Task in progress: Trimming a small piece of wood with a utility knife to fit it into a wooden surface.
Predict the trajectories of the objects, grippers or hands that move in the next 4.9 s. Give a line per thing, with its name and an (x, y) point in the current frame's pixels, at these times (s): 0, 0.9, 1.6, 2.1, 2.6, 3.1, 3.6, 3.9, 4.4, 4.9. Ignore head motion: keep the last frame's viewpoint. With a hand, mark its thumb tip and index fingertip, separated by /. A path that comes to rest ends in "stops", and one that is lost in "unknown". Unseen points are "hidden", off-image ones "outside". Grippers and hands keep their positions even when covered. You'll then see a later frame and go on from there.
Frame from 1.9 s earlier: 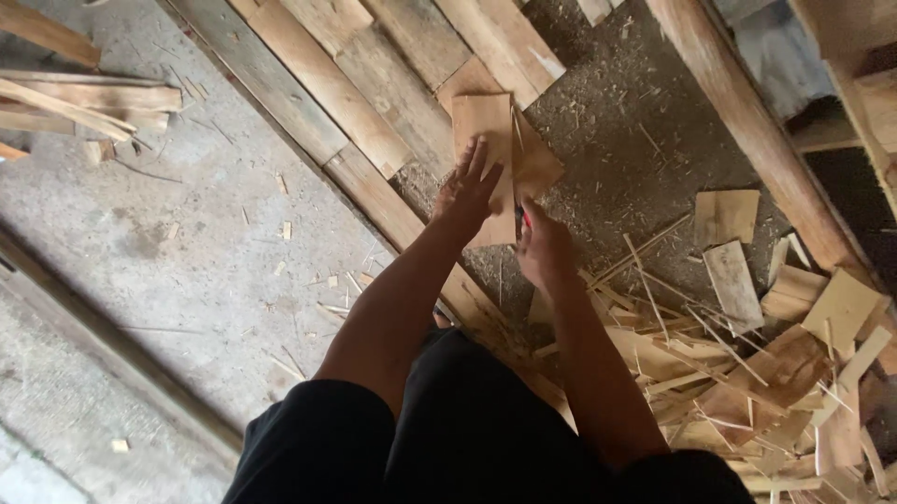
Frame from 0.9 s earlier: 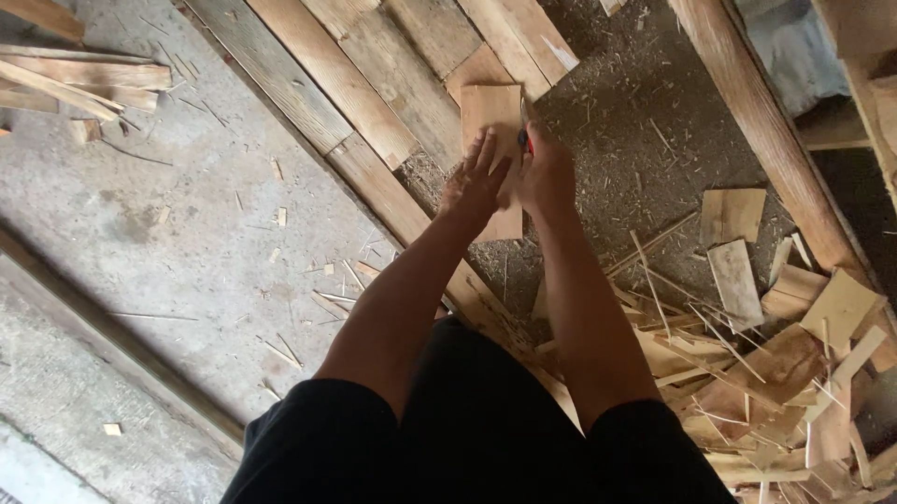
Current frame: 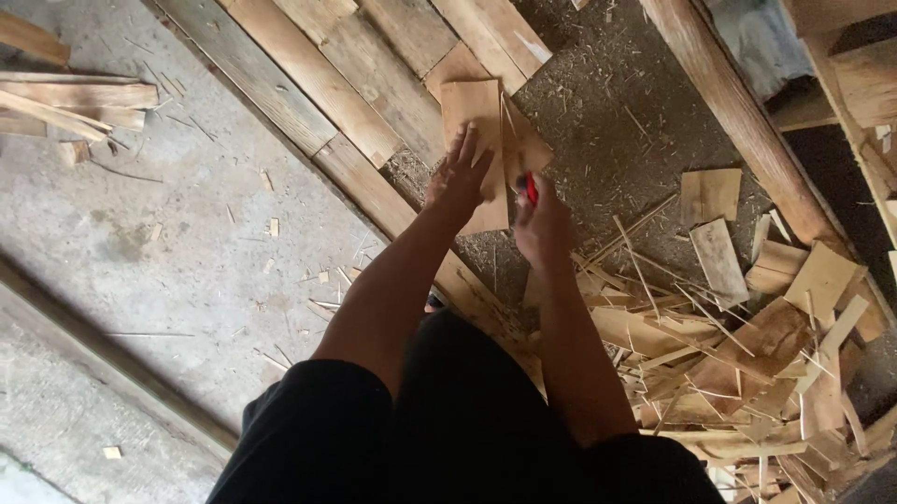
red utility knife: (528, 186) (546, 102) (556, 109) (607, 155) (557, 102) (599, 124) (579, 112) (581, 108) (627, 150) (534, 201)
right hand: (526, 200)/(536, 174) (497, 119)/(522, 108) (518, 123)/(530, 120) (583, 145)/(584, 146) (520, 117)/(535, 114) (555, 130)/(578, 112) (545, 131)/(550, 133) (552, 127)/(564, 119) (596, 160)/(589, 162) (498, 221)/(517, 201)

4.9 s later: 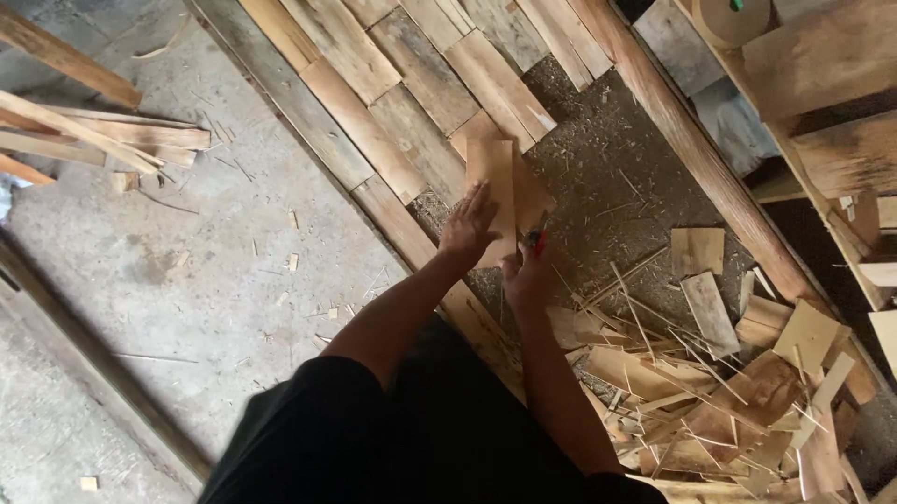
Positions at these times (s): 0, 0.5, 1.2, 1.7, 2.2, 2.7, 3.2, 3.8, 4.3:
light rectangular wood piece: (492, 202) (488, 203) (532, 194) (519, 254) (506, 245) (502, 209) (509, 178) (505, 171) (502, 206)
red utility knife: (537, 242) (536, 244) (527, 276) (618, 261) (569, 293) (563, 269) (573, 227) (571, 218) (547, 268)
left hand: (500, 238)/(498, 204) (462, 240)/(463, 235) (476, 240)/(475, 236) (473, 205)/(480, 201) (454, 200)/(451, 191) (461, 194)/(460, 191) (472, 172)/(472, 169) (468, 167)/(472, 168) (472, 182)/(475, 180)
right hand: (503, 258)/(522, 242) (515, 256)/(518, 248) (524, 263)/(523, 259) (577, 268)/(599, 261) (557, 285)/(554, 284) (549, 255)/(546, 256) (563, 215)/(562, 217) (560, 207)/(559, 208) (530, 267)/(535, 260)

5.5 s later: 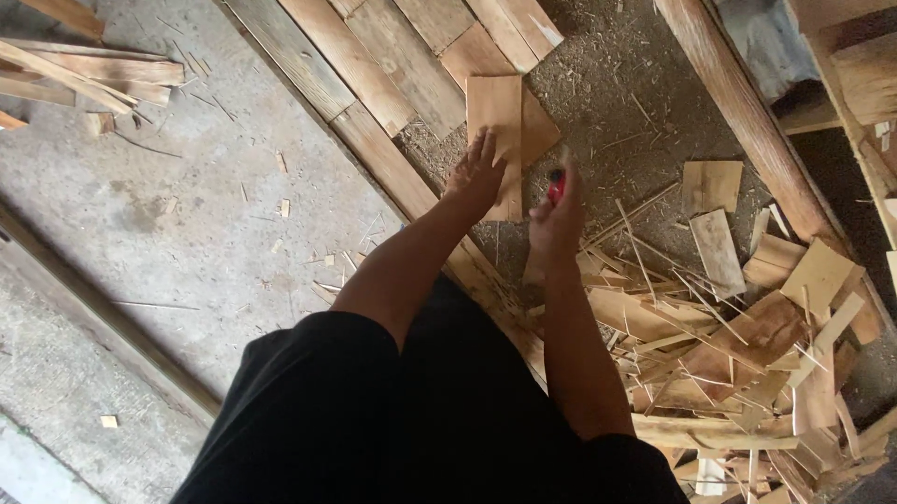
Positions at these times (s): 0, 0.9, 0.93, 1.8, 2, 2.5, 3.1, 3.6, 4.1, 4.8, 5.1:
red utility knife: (556, 185) (520, 111) (520, 111) (518, 105) (520, 105) (522, 109) (525, 123) (525, 136) (528, 152) (528, 175) (529, 184)
right hand: (548, 191)/(558, 165) (518, 126)/(529, 89) (518, 126)/(528, 89) (522, 115)/(523, 88) (523, 119)/(524, 92) (524, 119)/(525, 93) (526, 131)/(526, 108) (528, 146)/(526, 123) (530, 165)/(531, 136) (527, 187)/(530, 159) (529, 197)/(533, 170)

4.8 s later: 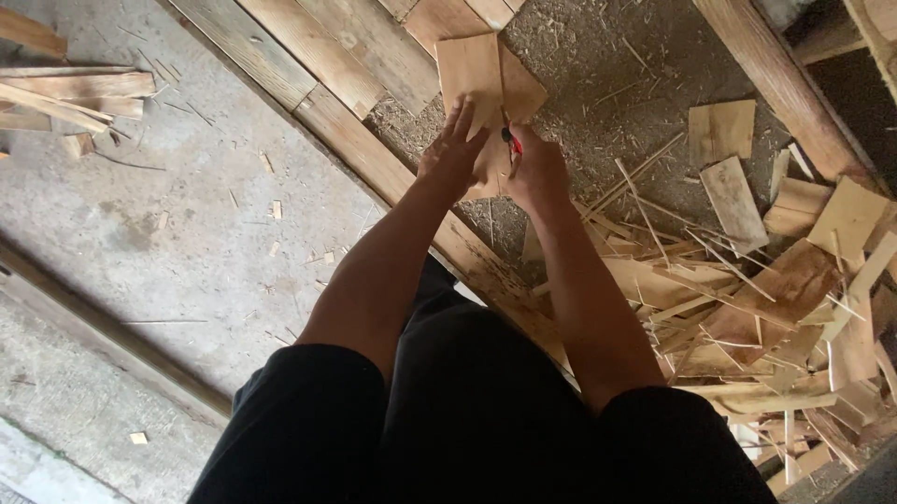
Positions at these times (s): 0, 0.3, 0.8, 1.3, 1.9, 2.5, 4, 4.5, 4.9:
red utility knife: (512, 141) (514, 151) (516, 168) (515, 183) (516, 195) (518, 208) (497, 79) (494, 66) (491, 65)
left hand: (479, 188)/(492, 129) (481, 190)/(492, 128) (480, 190)/(491, 129) (482, 190)/(492, 130) (481, 190)/(493, 128) (477, 187)/(491, 127) (478, 185)/(478, 117) stops
right hand: (512, 155)/(511, 124) (516, 165)/(517, 135) (521, 180)/(519, 152) (521, 195)/(519, 163) (522, 213)/(519, 180) (522, 226)/(518, 195) (498, 94)/(500, 59) (495, 81)/(497, 45) (496, 77)/(497, 41)

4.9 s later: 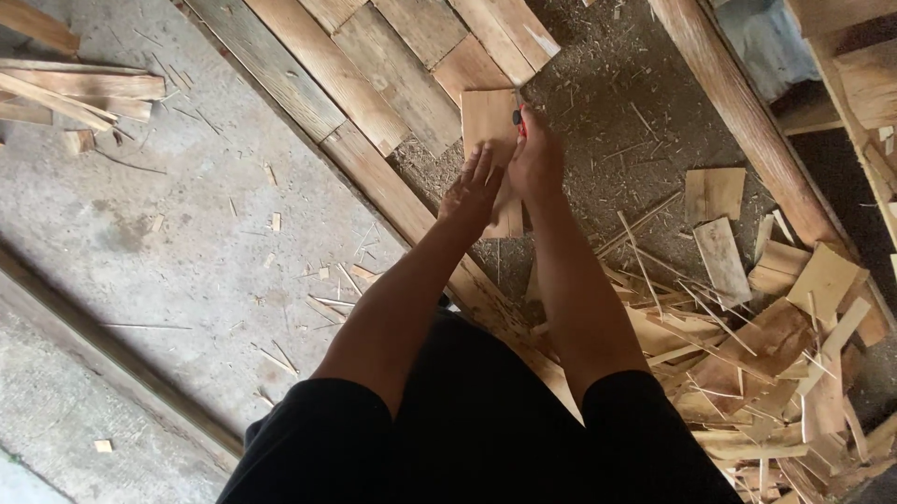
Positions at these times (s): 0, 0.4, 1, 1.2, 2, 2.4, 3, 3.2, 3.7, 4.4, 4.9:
red utility knife: (520, 123) (522, 118) (526, 137) (527, 147) (528, 185) (527, 207) (533, 263) (532, 273) (544, 199) (529, 123) (524, 121)
right hand: (523, 135)/(527, 103) (525, 130)/(522, 102) (527, 150)/(526, 125) (528, 157)/(528, 130) (527, 206)/(528, 174) (532, 218)/(531, 192) (536, 268)/(535, 241) (534, 277)/(534, 253) (542, 202)/(546, 179) (529, 136)/(536, 102) (526, 130)/(532, 99)

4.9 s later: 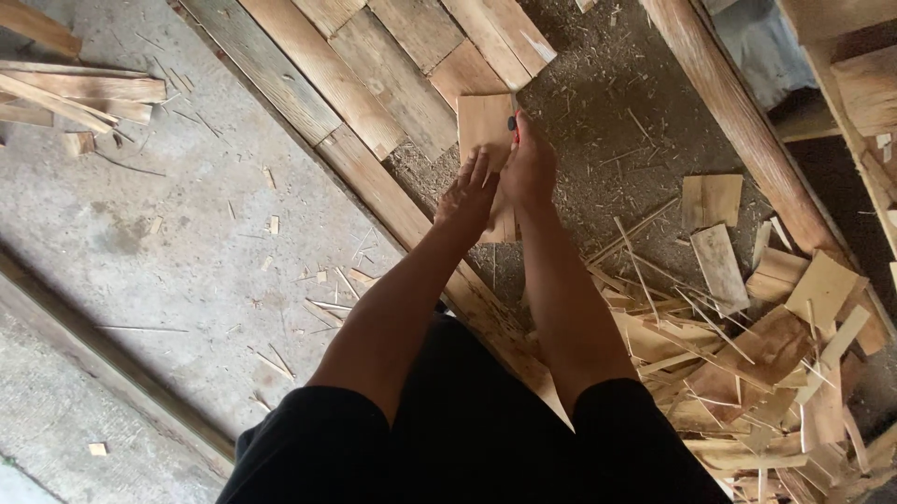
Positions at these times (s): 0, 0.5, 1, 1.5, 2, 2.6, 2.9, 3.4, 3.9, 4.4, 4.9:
red utility knife: (514, 130) (521, 121) (521, 146) (518, 198) (516, 277) (532, 195) (523, 143) (519, 141) (517, 142) (520, 202) (526, 302)
right hand: (516, 139)/(522, 109) (524, 136)/(520, 108) (523, 162)/(518, 140) (521, 220)/(521, 182) (517, 288)/(518, 260) (528, 203)/(536, 177) (523, 152)/(529, 122) (518, 149)/(525, 121) (518, 150)/(520, 122) (520, 219)/(520, 185) (523, 306)/(529, 280)

